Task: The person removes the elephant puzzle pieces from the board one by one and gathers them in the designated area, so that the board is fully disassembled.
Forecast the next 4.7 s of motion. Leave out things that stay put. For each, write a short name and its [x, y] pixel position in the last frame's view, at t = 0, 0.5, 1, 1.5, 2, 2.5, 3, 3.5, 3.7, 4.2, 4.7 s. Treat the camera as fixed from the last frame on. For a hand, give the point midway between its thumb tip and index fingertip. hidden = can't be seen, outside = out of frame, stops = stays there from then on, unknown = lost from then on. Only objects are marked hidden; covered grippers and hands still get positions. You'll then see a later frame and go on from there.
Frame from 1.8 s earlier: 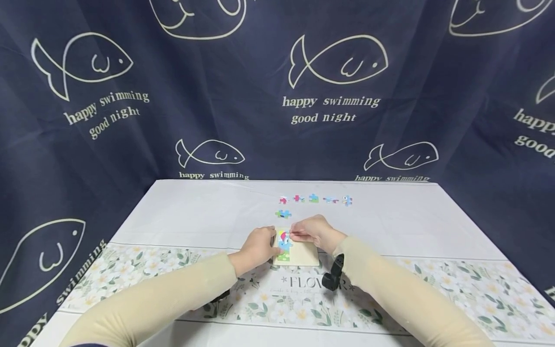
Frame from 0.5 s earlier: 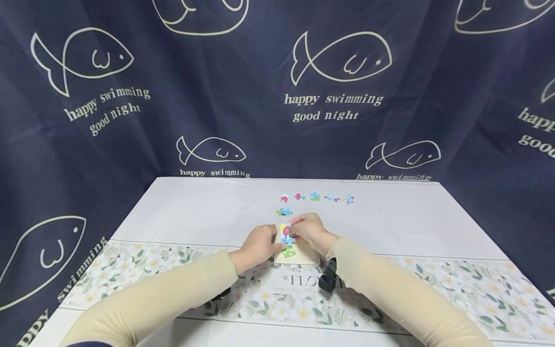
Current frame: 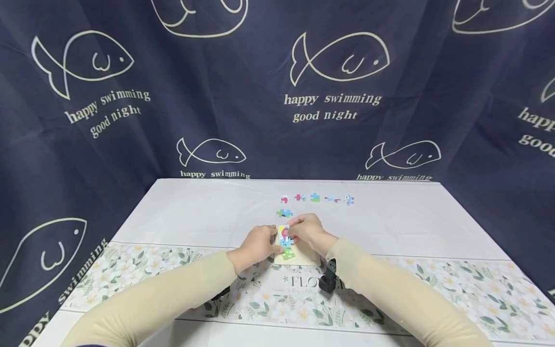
yellow and pink puzzle piece: [284, 231] [284, 231] [284, 230] [284, 230] [285, 229] [294, 219] [302, 213] stops
right hand: [291, 232] [293, 231] [292, 231] [291, 231] [292, 231] [301, 220] [310, 214] [311, 211] [312, 209] [301, 218] [294, 230]

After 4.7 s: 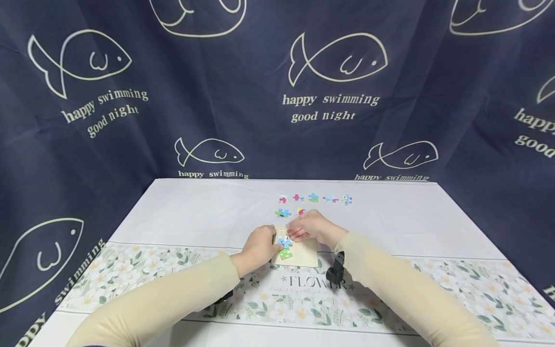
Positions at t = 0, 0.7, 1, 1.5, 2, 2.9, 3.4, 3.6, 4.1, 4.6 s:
light blue puzzle piece: [284, 243] [285, 243] [285, 242] [286, 241] [289, 237] [296, 226] [309, 216] [318, 214] stops
right hand: [292, 230] [291, 239] [291, 238] [293, 237] [294, 233] [304, 224] [319, 215] [325, 213] [329, 210] [328, 206]

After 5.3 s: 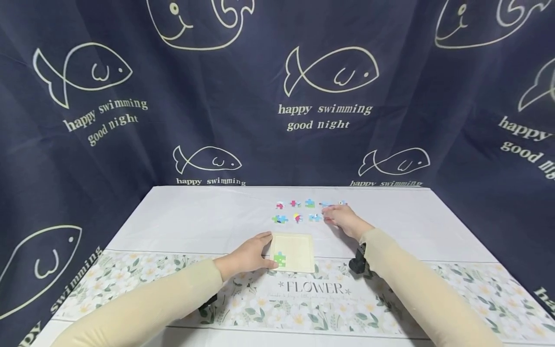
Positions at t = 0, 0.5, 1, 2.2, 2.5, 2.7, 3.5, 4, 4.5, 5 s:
green puzzle piece: [280, 259] [280, 259] [280, 259] [279, 259] [280, 258] [280, 258] [280, 255] [284, 248] [292, 239] [306, 229]
right hand: [329, 214] [326, 214] [307, 223] [288, 253] [287, 254] [287, 255] [285, 252] [290, 244] [301, 235] [315, 225]

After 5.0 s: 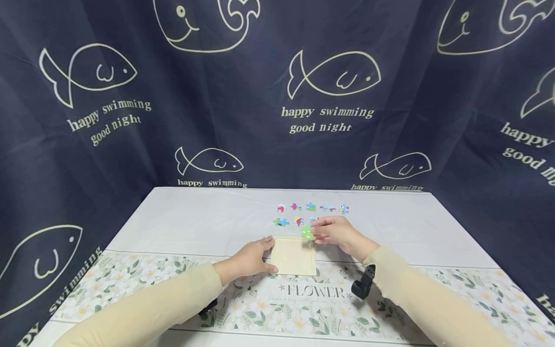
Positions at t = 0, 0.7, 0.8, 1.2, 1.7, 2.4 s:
green puzzle piece: [307, 233] [324, 222] [327, 221] [336, 222] stops
right hand: [316, 230] [333, 218] [336, 218] [344, 219] stops

